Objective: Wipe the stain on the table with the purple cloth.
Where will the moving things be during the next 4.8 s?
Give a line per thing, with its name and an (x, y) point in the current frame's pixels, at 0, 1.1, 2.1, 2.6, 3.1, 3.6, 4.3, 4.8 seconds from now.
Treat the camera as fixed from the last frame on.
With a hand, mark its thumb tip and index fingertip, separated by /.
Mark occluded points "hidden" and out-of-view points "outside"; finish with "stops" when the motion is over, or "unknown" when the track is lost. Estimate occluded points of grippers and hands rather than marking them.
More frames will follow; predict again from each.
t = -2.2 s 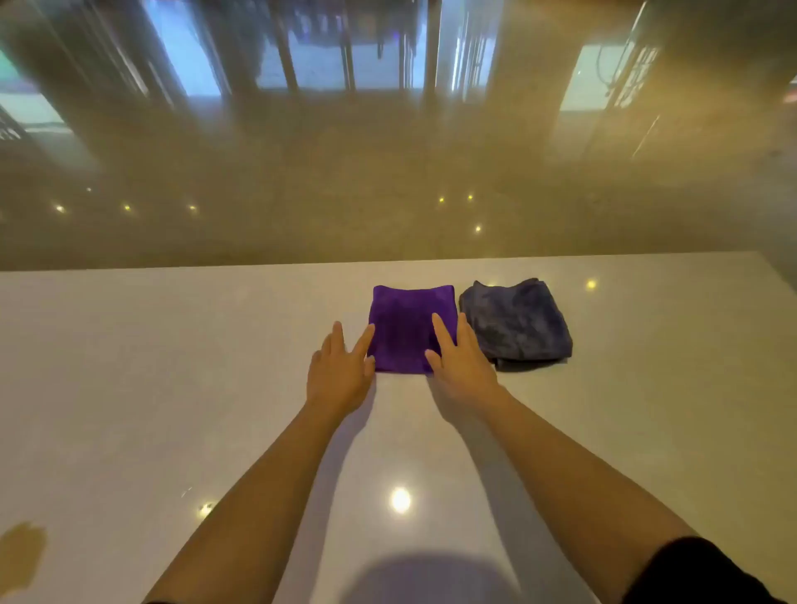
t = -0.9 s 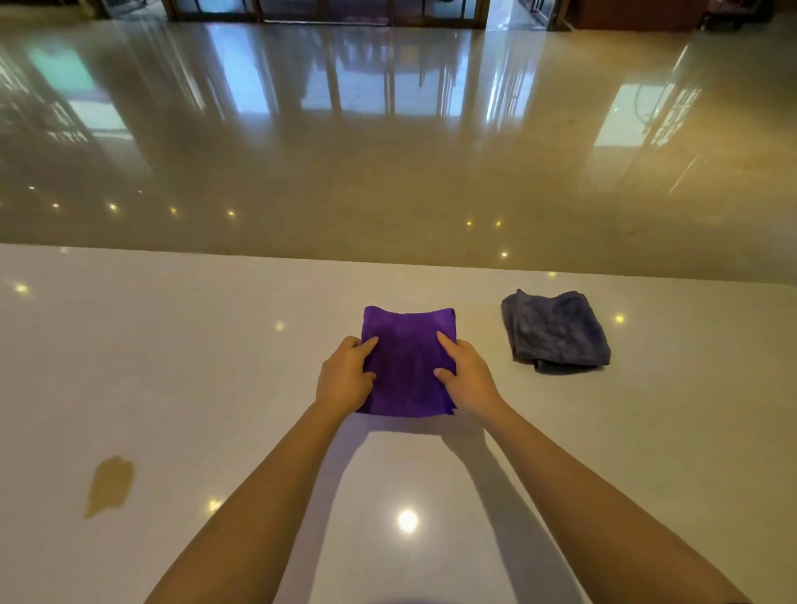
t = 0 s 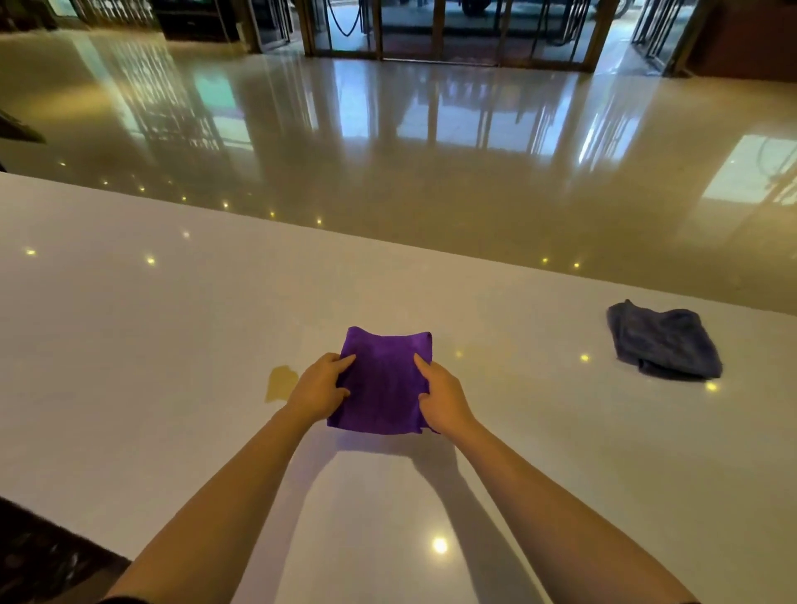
purple cloth: (385, 381) (380, 391) (374, 391) (318, 380) (295, 405) (307, 443) (470, 473) (405, 486)
left hand: (346, 386)/(352, 348) (282, 390)/(285, 357) (243, 405)/(237, 374) stops
right hand: (425, 391)/(418, 351) (348, 393)/(384, 355) (344, 383)/(362, 356) (285, 378)/(294, 353) (264, 422)/(259, 398) (282, 469)/(272, 437) (443, 484)/(444, 444) (364, 489)/(382, 451)

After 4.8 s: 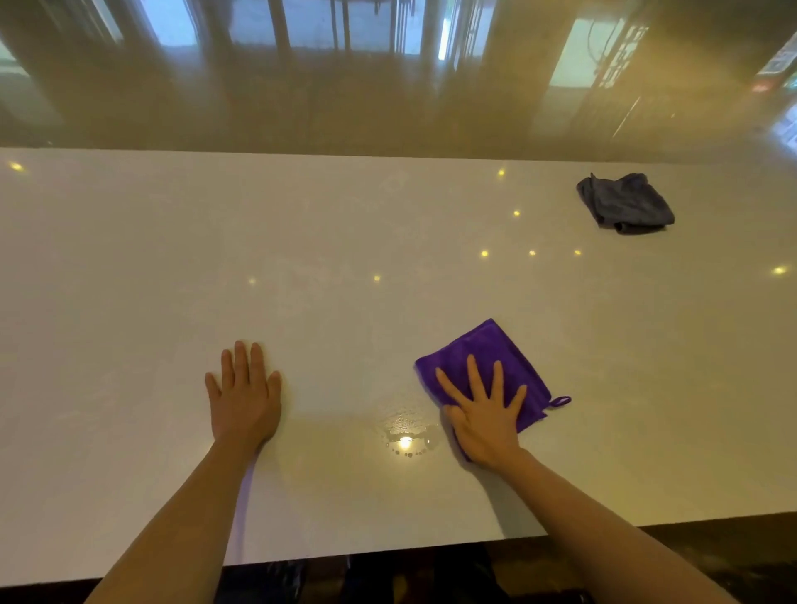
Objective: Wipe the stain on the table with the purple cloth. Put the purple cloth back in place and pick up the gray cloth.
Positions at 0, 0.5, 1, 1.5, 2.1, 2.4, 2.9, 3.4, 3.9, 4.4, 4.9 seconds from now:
purple cloth: (483, 384) (381, 407) (409, 420) (528, 386) (490, 399) (417, 409) (394, 420) (397, 420) (476, 323) (574, 227) (544, 198)
left hand: (271, 373)/(250, 343) (271, 371)/(251, 341) (270, 372)/(250, 342) (271, 372)/(250, 343) (271, 372)/(249, 343) (271, 371)/(249, 342) (319, 393)/(304, 365) (361, 416)/(361, 389) (437, 311)/(438, 279) (543, 214)/(540, 188) (524, 183)/(520, 168)
right hand: (444, 401)/(449, 361) (350, 449)/(336, 418) (408, 465)/(392, 440) (517, 420)/(516, 378) (446, 416)/(457, 378) (367, 426)/(381, 381) (398, 400)/(424, 355) (422, 390)/(433, 388) (511, 300)/(515, 299) (608, 212)/(601, 202) (577, 183)/(567, 176)

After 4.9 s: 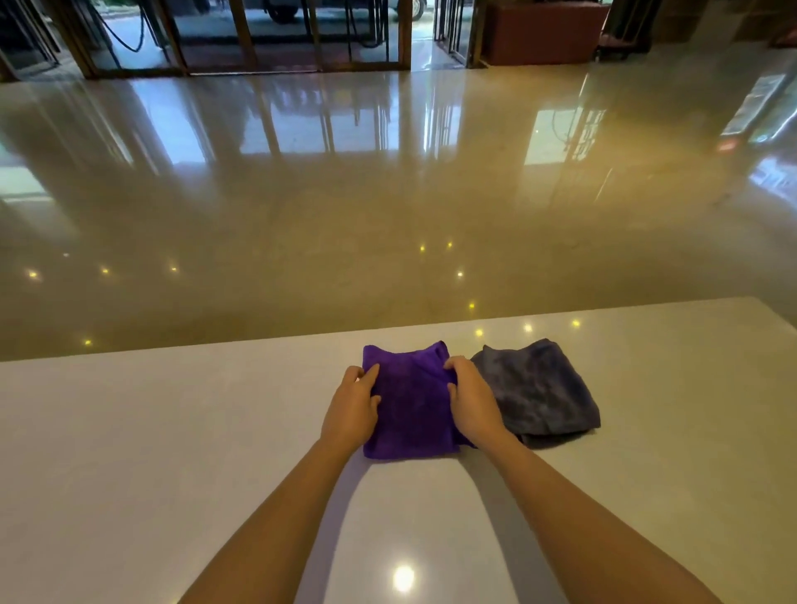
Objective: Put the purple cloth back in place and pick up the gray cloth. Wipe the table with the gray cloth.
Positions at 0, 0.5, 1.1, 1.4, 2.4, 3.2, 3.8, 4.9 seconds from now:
gray cloth: (537, 392) (536, 391) (526, 396) (540, 396) (305, 472) outside outside (237, 595)
left hand: (374, 389)/(374, 361) (412, 376)/(412, 356) (510, 397)/(481, 389) (528, 409)/(519, 412) (248, 506)/(233, 432) outside/(133, 573) outside/(143, 567) outside
right hand: (452, 379)/(440, 366) (482, 362)/(479, 350) (559, 394)/(570, 396) (571, 380)/(578, 375) (346, 471)/(349, 429) outside/(222, 572) outside/(259, 543) outside/(190, 545)

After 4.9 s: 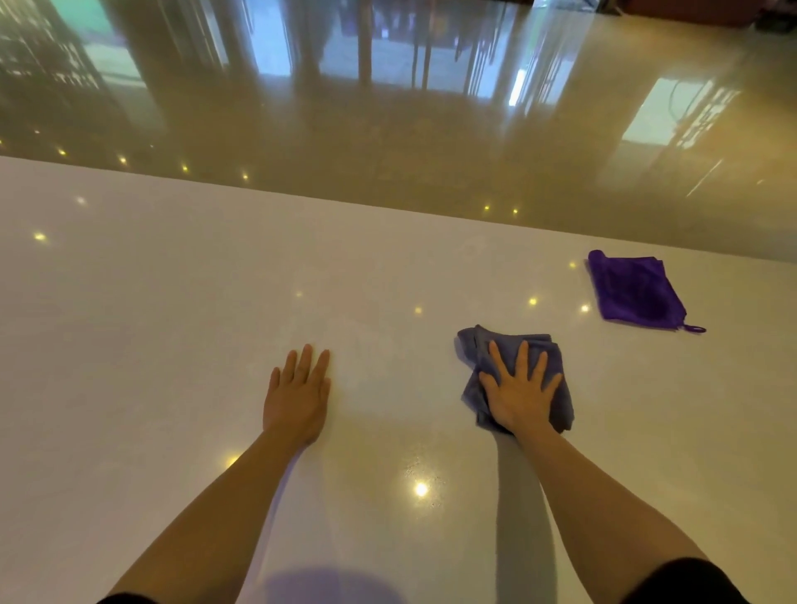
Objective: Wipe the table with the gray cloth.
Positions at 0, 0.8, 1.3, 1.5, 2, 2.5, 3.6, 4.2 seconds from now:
gray cloth: (517, 380) (394, 436) (398, 452) (419, 454) (561, 469) (615, 498) (420, 569) outside
left hand: (323, 377)/(321, 346) (326, 382)/(322, 349) (328, 422)/(321, 383) (323, 440)/(314, 399) stops
right hand: (482, 370)/(496, 337) (351, 454)/(344, 413) (373, 471)/(367, 419) (402, 470)/(396, 420) (550, 488)/(551, 437) (594, 500)/(598, 457) outside/(390, 582) outside

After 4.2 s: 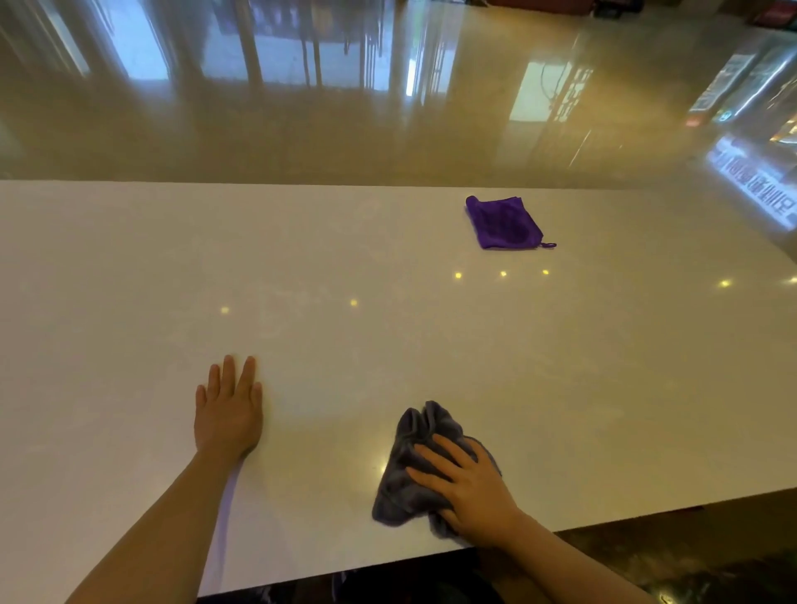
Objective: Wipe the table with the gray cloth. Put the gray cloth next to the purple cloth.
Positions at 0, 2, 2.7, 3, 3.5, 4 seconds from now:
gray cloth: (432, 469) (574, 340) (612, 248) (601, 213) (576, 212) (572, 219)
left hand: (253, 384)/(244, 356) (565, 328)/(545, 338) (602, 231)/(573, 216) (589, 186)/(592, 201) (567, 214)/(548, 186) (557, 208)/(538, 183)
right hand: (428, 506)/(412, 481) (590, 323)/(578, 313) (636, 252)/(641, 237) (623, 216)/(626, 202) (602, 209)/(599, 203) (596, 208)/(608, 201)

